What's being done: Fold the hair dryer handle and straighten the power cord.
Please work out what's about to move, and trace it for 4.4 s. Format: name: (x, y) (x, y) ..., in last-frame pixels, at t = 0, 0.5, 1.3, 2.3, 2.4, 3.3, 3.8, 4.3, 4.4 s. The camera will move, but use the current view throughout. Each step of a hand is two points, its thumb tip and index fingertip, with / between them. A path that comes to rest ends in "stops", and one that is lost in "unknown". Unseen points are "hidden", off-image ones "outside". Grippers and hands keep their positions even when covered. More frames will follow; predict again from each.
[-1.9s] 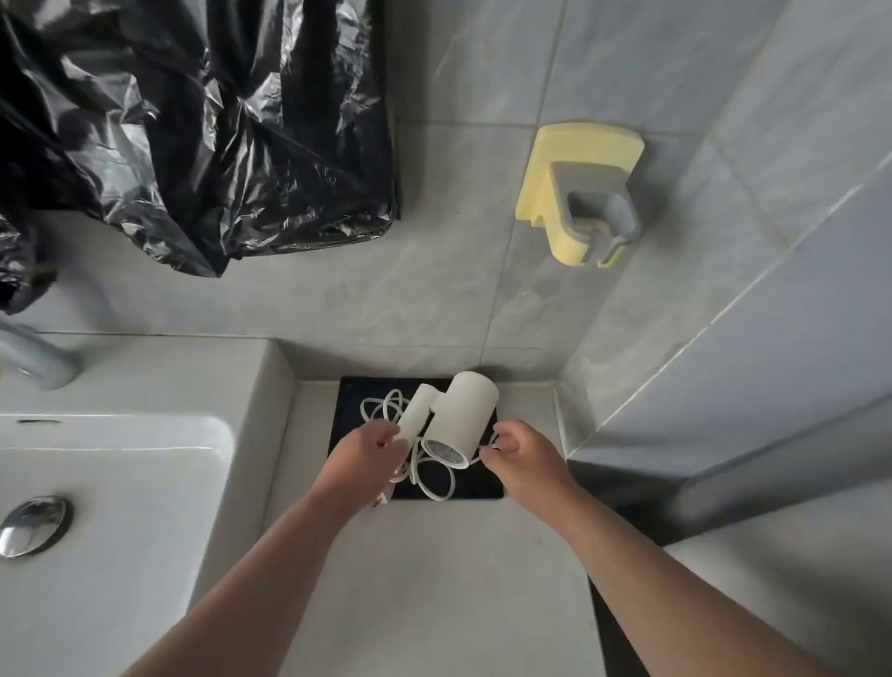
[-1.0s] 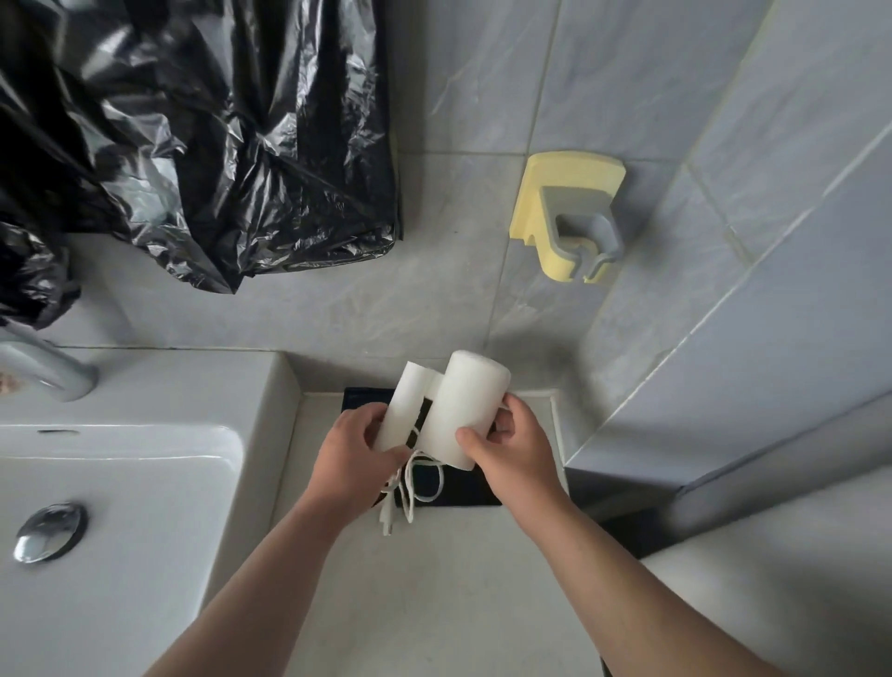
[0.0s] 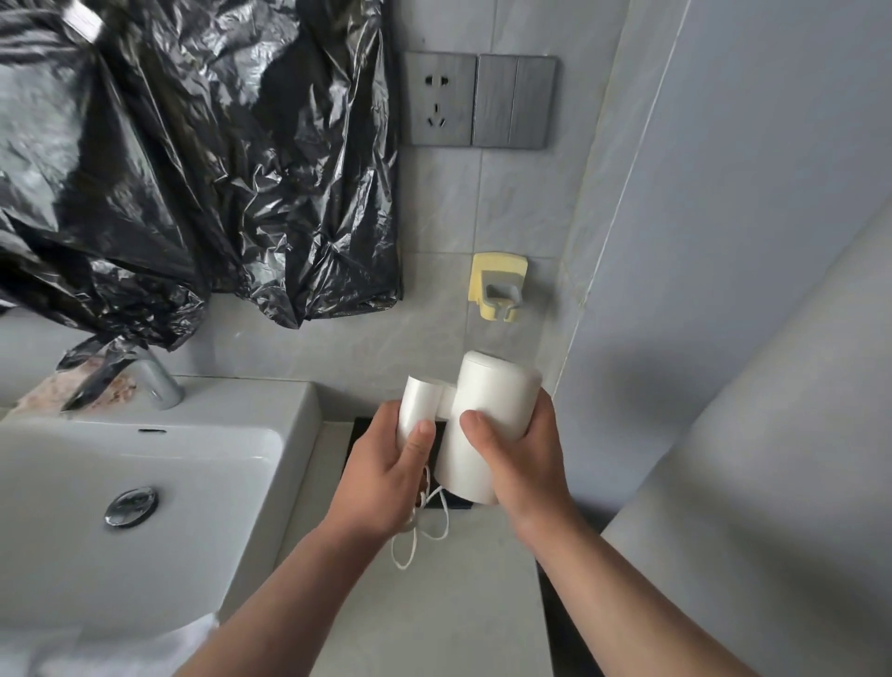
white hair dryer with cord: (474, 419) (492, 416) (485, 399) (454, 396) (444, 405) (204, 361) (165, 476) (180, 514) (184, 523)
left hand: (431, 417)/(427, 432) (436, 435)/(418, 447) (445, 441)/(431, 448) (395, 389)/(385, 344) (419, 403)/(391, 329) (79, 345)/(104, 346) (49, 591)/(223, 464) (6, 553)/(125, 435) outside/(41, 346)
right hand: (464, 420)/(493, 388) (490, 418)/(504, 369) (481, 416)/(492, 343) (516, 370)/(497, 328) (501, 370)/(481, 327) (448, 432)/(437, 419) (390, 252)/(352, 268) (165, 336)/(206, 335) (152, 354)/(185, 358)

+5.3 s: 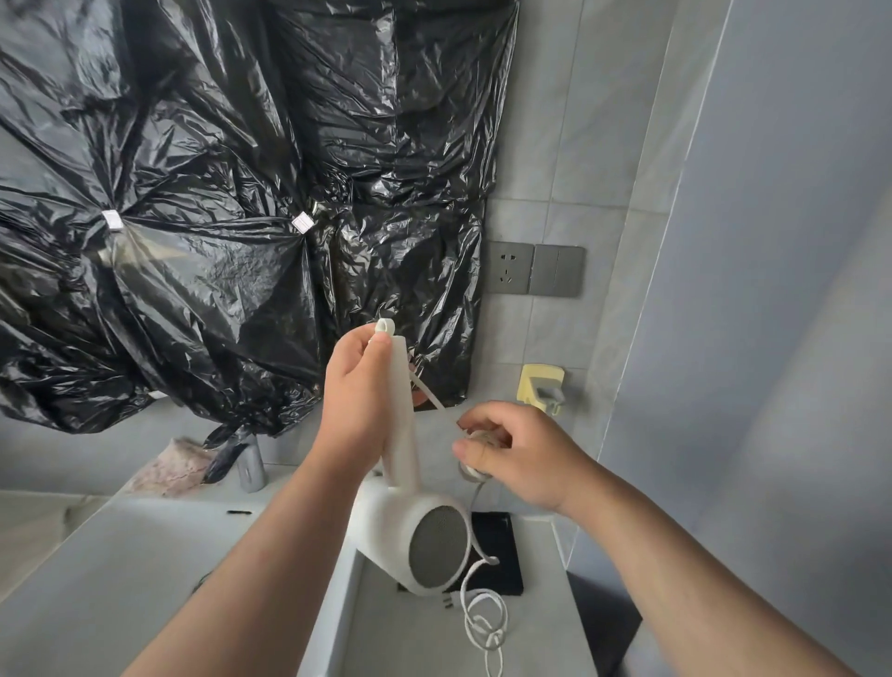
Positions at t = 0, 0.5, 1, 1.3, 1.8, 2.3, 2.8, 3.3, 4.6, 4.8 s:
white hair dryer with cord: (407, 510) (386, 498) (405, 495) (421, 482) (428, 491) (438, 487) (439, 483) (434, 472) (408, 489) (397, 483)
left hand: (383, 332)/(400, 342) (345, 328)/(364, 348) (395, 317)/(408, 309) (353, 303)/(376, 317) (367, 314)/(392, 309) (407, 330)/(413, 308) (374, 320)/(388, 310) (346, 320)/(372, 332) (372, 320)/(382, 309) (376, 338)/(363, 321)
right hand: (451, 445)/(455, 428) (492, 439)/(487, 434) (505, 455)/(513, 455) (504, 477)/(507, 484) (497, 437)/(473, 451) (479, 442)/(502, 458) (506, 464)/(517, 449) (555, 477)/(538, 436) (409, 468)/(414, 439) (436, 469)/(414, 459)

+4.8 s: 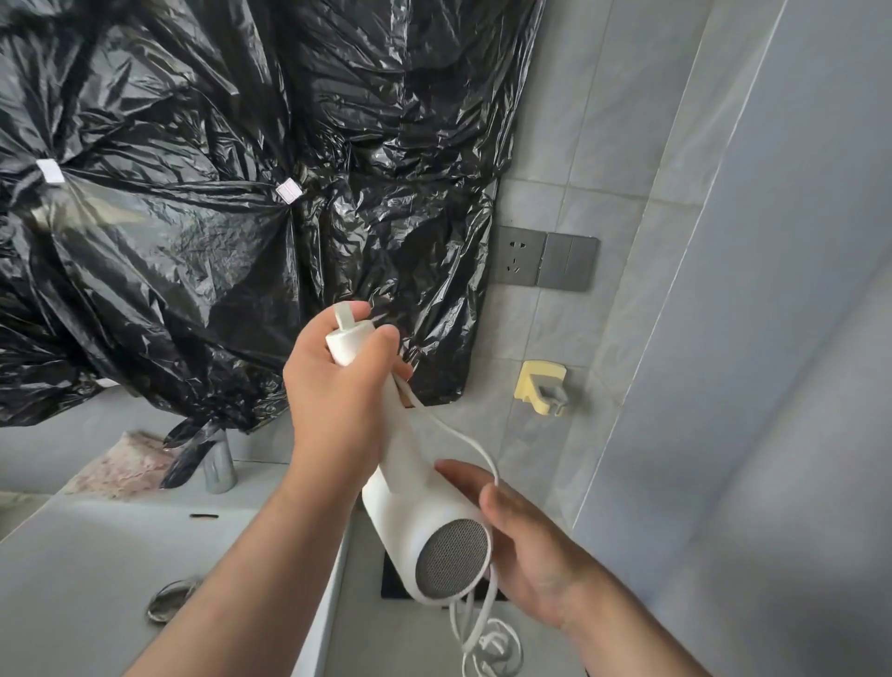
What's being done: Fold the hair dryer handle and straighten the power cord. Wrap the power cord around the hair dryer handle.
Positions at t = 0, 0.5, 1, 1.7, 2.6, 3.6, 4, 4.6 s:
white hair dryer with cord: (415, 510) (459, 575) (497, 645) outside outside outside outside outside
left hand: (391, 332)/(375, 310) (447, 446)/(436, 430) (434, 668)/(433, 622) outside outside outside outside outside
right hand: (465, 495)/(425, 474) (483, 548)/(429, 585) (508, 644)/(493, 632) outside outside outside outside outside

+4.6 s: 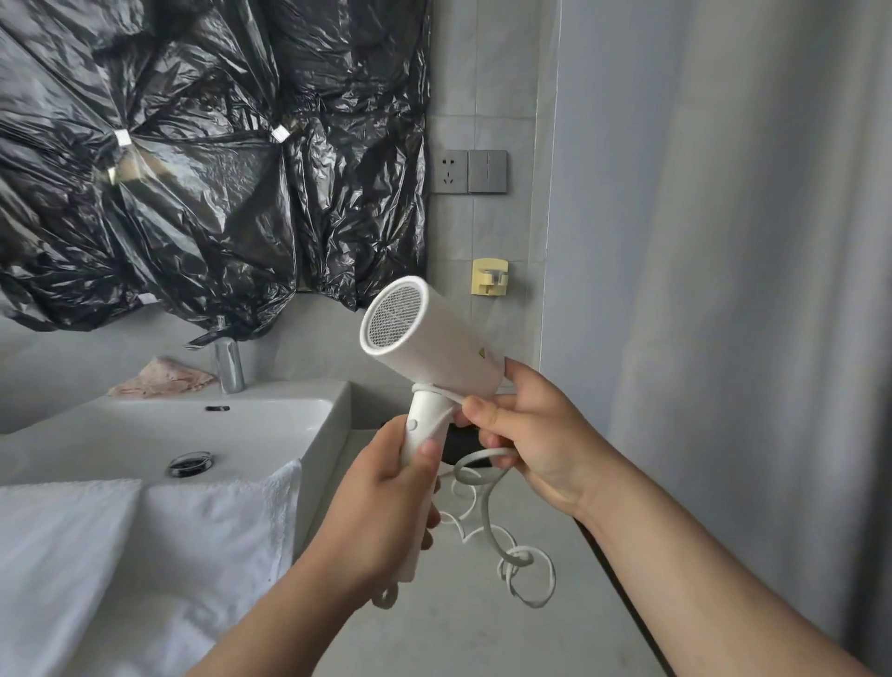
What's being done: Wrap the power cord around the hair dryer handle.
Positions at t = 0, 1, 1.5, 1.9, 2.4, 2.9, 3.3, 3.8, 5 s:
white hair dryer with cord: (432, 370) (442, 400) (467, 396) (482, 381) (464, 377) (463, 381) (459, 389) (473, 389) (445, 395)
right hand: (461, 402)/(459, 368) (457, 416)/(432, 442) (473, 423)/(434, 439) (480, 409)/(468, 425) (469, 412)/(459, 424) (482, 392)/(486, 439) (468, 398)/(454, 435) (469, 409)/(450, 438) (474, 417)/(472, 443)

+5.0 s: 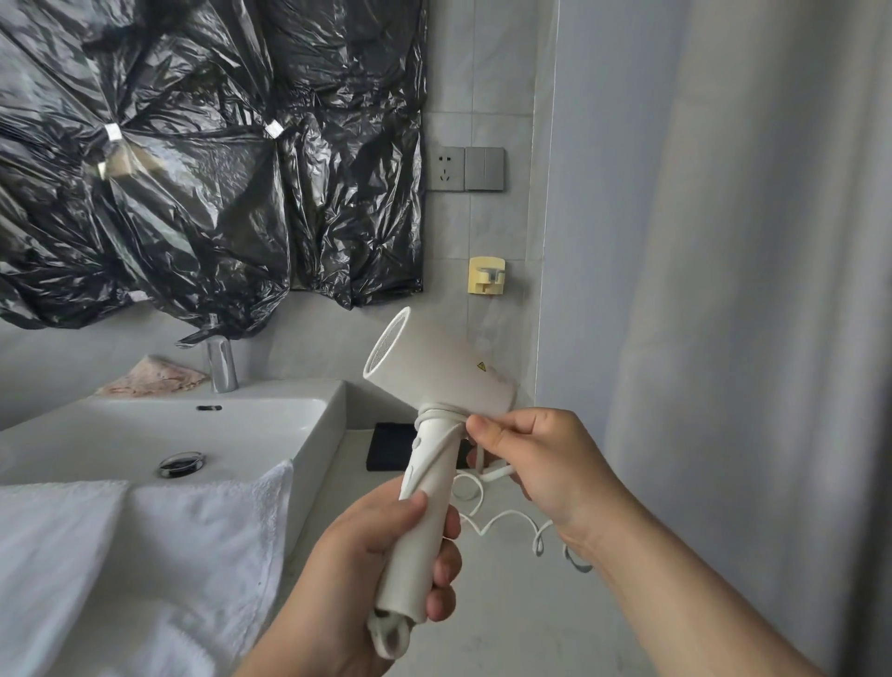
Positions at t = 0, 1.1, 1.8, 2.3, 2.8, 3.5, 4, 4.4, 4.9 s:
white hair dryer with cord: (439, 394) (472, 407) (446, 464) (414, 434) (393, 386) (427, 408) (416, 419) (415, 415) (371, 386)
left hand: (444, 519)/(458, 500) (442, 494)/(512, 545) (472, 485)/(469, 441) (429, 405)/(431, 428) (433, 387)/(356, 376) (469, 472)/(393, 350) (442, 457)/(394, 347) (429, 426)/(400, 390) (408, 388)/(335, 360)
right hand: (469, 416)/(467, 443) (493, 426)/(457, 429) (464, 470)/(454, 509) (462, 427)/(446, 450) (452, 444)/(460, 471) (454, 409)/(480, 429) (476, 416)/(472, 424) (458, 408)/(467, 407) (426, 434)/(441, 473)

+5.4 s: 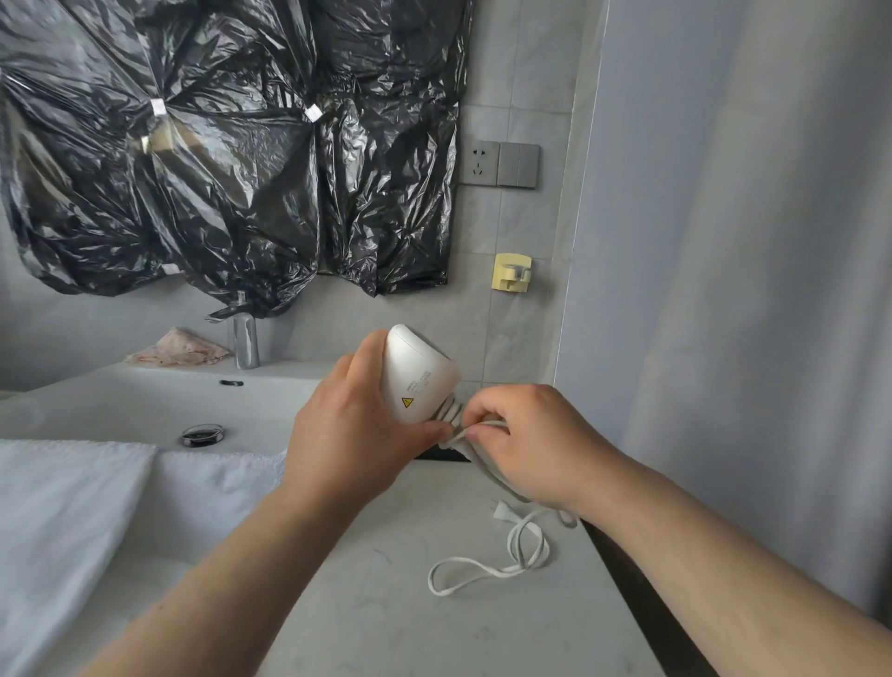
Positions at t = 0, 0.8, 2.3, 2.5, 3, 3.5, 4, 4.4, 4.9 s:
white hair dryer with cord: (426, 391) (448, 408) (395, 373) (403, 382) (412, 398) (414, 395) (420, 404) (431, 403) (453, 408)
left hand: (454, 433)/(398, 342) (476, 465)/(410, 327) (418, 358)/(351, 333) (437, 393)/(379, 337) (450, 409)/(393, 337) (445, 401)/(392, 343) (455, 408)/(400, 361) (465, 407)/(411, 344) (489, 470)/(425, 349)
right hand: (465, 424)/(461, 428) (475, 419)/(498, 456) (432, 447)/(455, 478) (451, 440)/(499, 466) (457, 436)/(461, 441) (455, 425)/(462, 431) (456, 439)/(470, 435) (471, 435)/(479, 434) (480, 438)/(496, 445)

